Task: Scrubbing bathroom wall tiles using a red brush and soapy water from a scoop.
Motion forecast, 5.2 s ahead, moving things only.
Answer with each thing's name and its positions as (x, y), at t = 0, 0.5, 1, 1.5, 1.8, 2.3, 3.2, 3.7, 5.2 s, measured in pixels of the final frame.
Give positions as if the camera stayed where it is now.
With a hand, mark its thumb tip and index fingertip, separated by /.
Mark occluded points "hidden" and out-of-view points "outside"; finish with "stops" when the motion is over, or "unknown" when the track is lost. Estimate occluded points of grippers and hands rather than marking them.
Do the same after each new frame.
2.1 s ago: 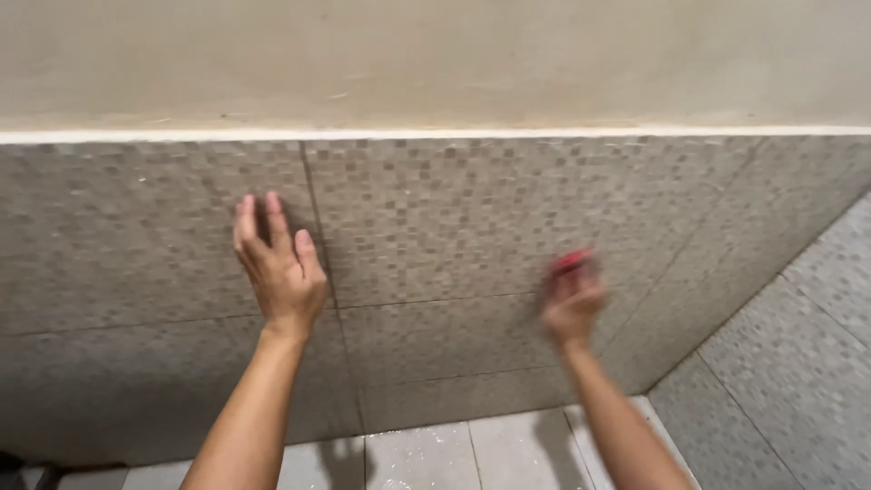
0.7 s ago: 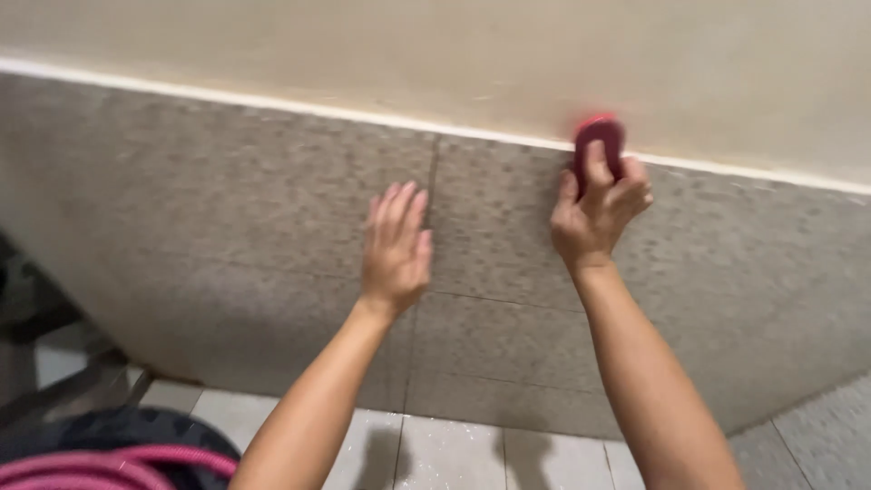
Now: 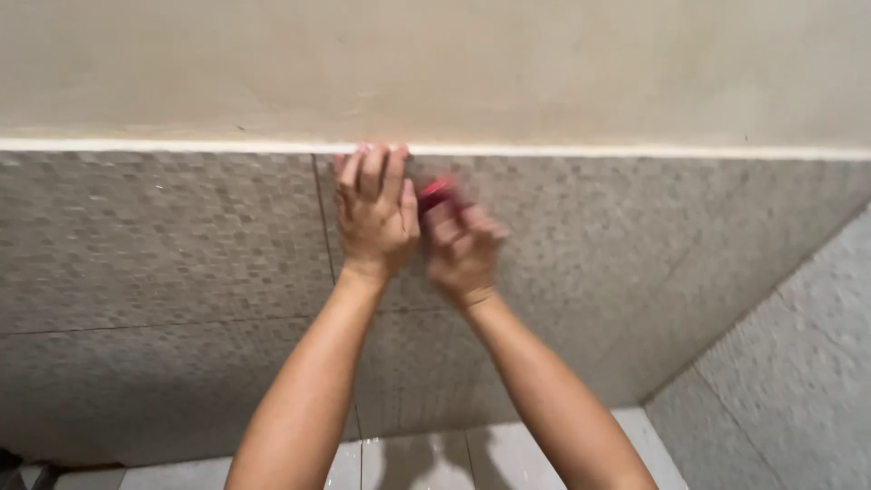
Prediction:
red scrub brush: (441, 204) (586, 243) (620, 304) (642, 356) outside outside (540, 272) (521, 371) (597, 330)
left hand: (410, 185)/(402, 147) (403, 191)/(387, 156) (412, 183)/(400, 154) (498, 222)/(493, 185) (704, 413)/(718, 384) (639, 439)/(641, 417) (493, 343)/(505, 345) (477, 386)/(486, 387) (482, 395)/(494, 405)
right hand: (441, 230)/(439, 207) (587, 261)/(572, 239) (594, 297)/(615, 298) (647, 356)/(650, 336) outside outside (526, 287)/(538, 267) (560, 348)/(550, 352) (617, 321)/(614, 319)

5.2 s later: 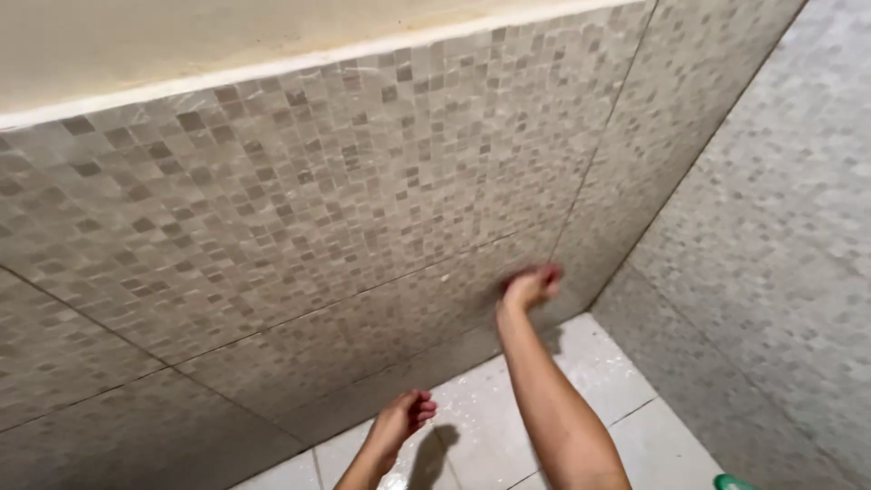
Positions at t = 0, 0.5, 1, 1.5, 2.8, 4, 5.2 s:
red scrub brush: (532, 279) (450, 320) (448, 317) (490, 259) (362, 313) (383, 291) (235, 353)
left hand: (412, 390)/(429, 397) (392, 387)/(409, 394) (370, 392)/(386, 396) (387, 392)/(402, 399) (387, 395)/(397, 405) (341, 404)/(347, 402) (231, 453)/(228, 461)
right hand: (552, 265)/(550, 262) (448, 324)/(431, 323) (470, 329)/(440, 332) (470, 274)/(489, 257) (359, 330)/(359, 319) (378, 315)/(367, 290) (271, 359)/(214, 367)

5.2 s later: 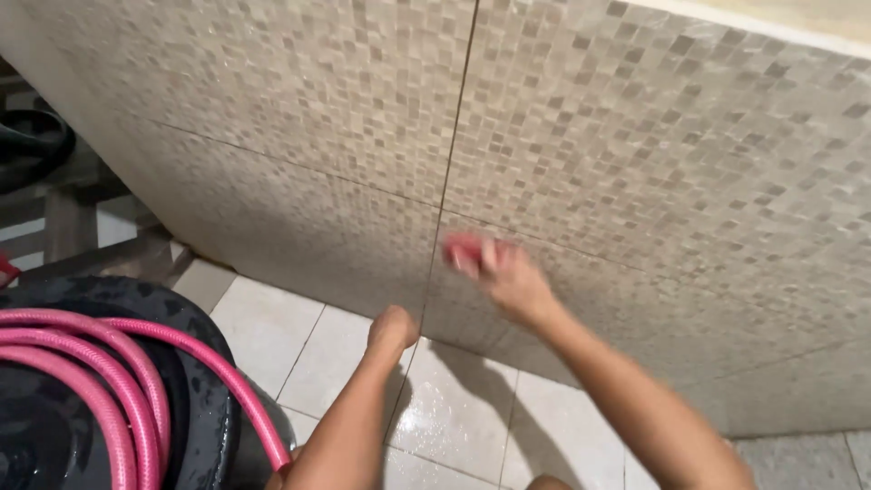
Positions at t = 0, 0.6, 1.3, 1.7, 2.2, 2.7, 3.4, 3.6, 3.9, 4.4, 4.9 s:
red scrub brush: (474, 252) (449, 261) (502, 196) (443, 278) (512, 97) (837, 201) (826, 368) (750, 299) (700, 395) outside outside
left hand: (412, 318)/(404, 321) (414, 324)/(415, 322) (408, 326)/(408, 323) (409, 328)/(410, 324) (427, 292)/(427, 291) (470, 332)/(472, 332) (528, 371)/(529, 372) (542, 386)/(544, 388) (555, 395)/(558, 395) (578, 402)/(579, 402) (686, 480)/(691, 481)
right hand: (492, 273)/(456, 252) (464, 284)/(436, 267) (505, 196)/(497, 169) (457, 301)/(445, 279) (500, 136)/(484, 106) (745, 211)/(786, 197) (813, 362)/(850, 365) (727, 311)/(778, 305) (735, 393)/(743, 400) (861, 333)/outside outside

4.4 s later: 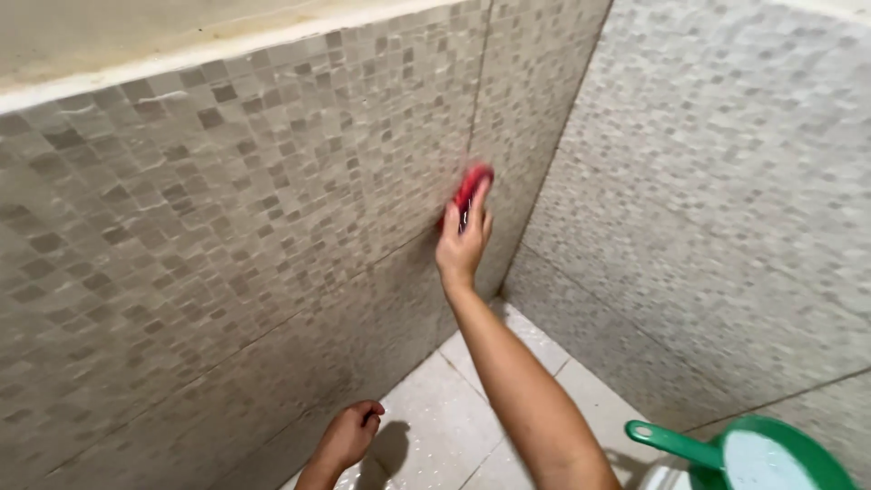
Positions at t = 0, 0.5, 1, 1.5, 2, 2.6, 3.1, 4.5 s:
red scrub brush: (467, 199) (714, 349) (745, 485) (720, 474) (778, 423) (530, 185) (548, 116) (562, 106)
left hand: (378, 418)/(381, 414) (476, 390)/(481, 384) (611, 384)/(611, 380) (563, 354)/(561, 353) (503, 317)/(508, 319) (457, 303)/(467, 308) (460, 326)/(466, 329) (453, 329)/(455, 334)
right hand: (451, 208)/(489, 183) (722, 346)/(697, 324) outside/(745, 479) (719, 489)/(718, 481) (779, 436)/(747, 416) (528, 185)/(542, 181) (542, 129)/(561, 118) (552, 115)/(573, 98)

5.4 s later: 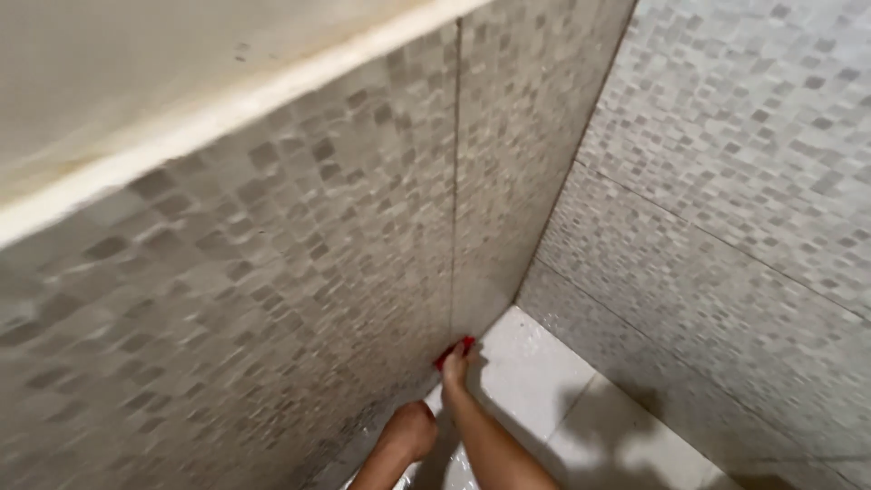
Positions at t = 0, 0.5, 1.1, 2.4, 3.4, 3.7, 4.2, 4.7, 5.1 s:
red scrub brush: (456, 353) (486, 287) (454, 278) (435, 177) (446, 286) (340, 425) (203, 468) outside outside
left hand: (430, 417)/(430, 414) (415, 423)/(415, 422) (387, 428)/(389, 429) (379, 445)/(387, 445) (196, 483)/(218, 480) (202, 462)/(227, 460) outside outside outside
right hand: (471, 327)/(478, 327) (479, 291)/(502, 285) (446, 288)/(473, 276) (417, 220)/(456, 189) (412, 310)/(427, 294) (428, 336)/(444, 336) (233, 463)/(203, 460) outside outside

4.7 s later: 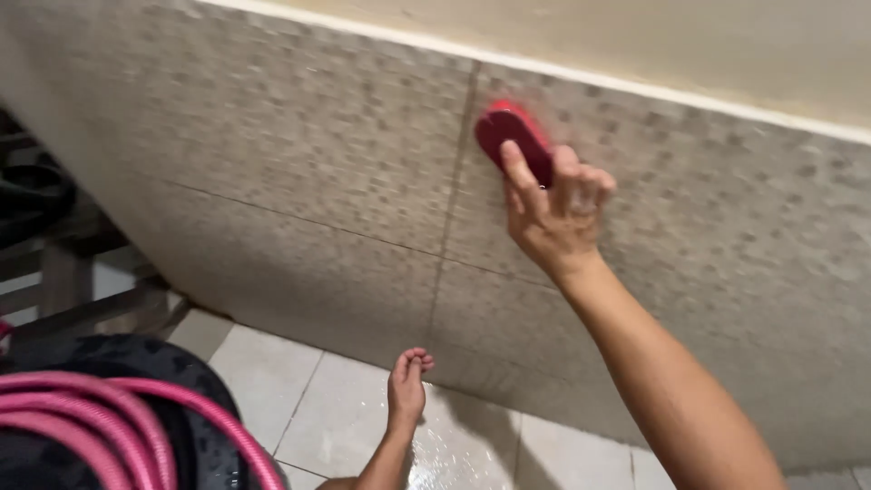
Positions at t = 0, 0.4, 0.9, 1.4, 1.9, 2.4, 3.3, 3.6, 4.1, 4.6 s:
red scrub brush: (516, 144) (434, 330) (431, 281) (575, 217) outside outside outside outside outside outside
left hand: (416, 356)/(425, 352) (398, 357)/(408, 353) (415, 353)/(424, 351) (450, 342)/(458, 339) (630, 417)/(636, 425) outside outside outside outside outside
right hand: (510, 190)/(501, 160) (456, 341)/(429, 325) (461, 299)/(431, 281) (554, 243)/(567, 216) (824, 470)/outside outside outside outside outside outside

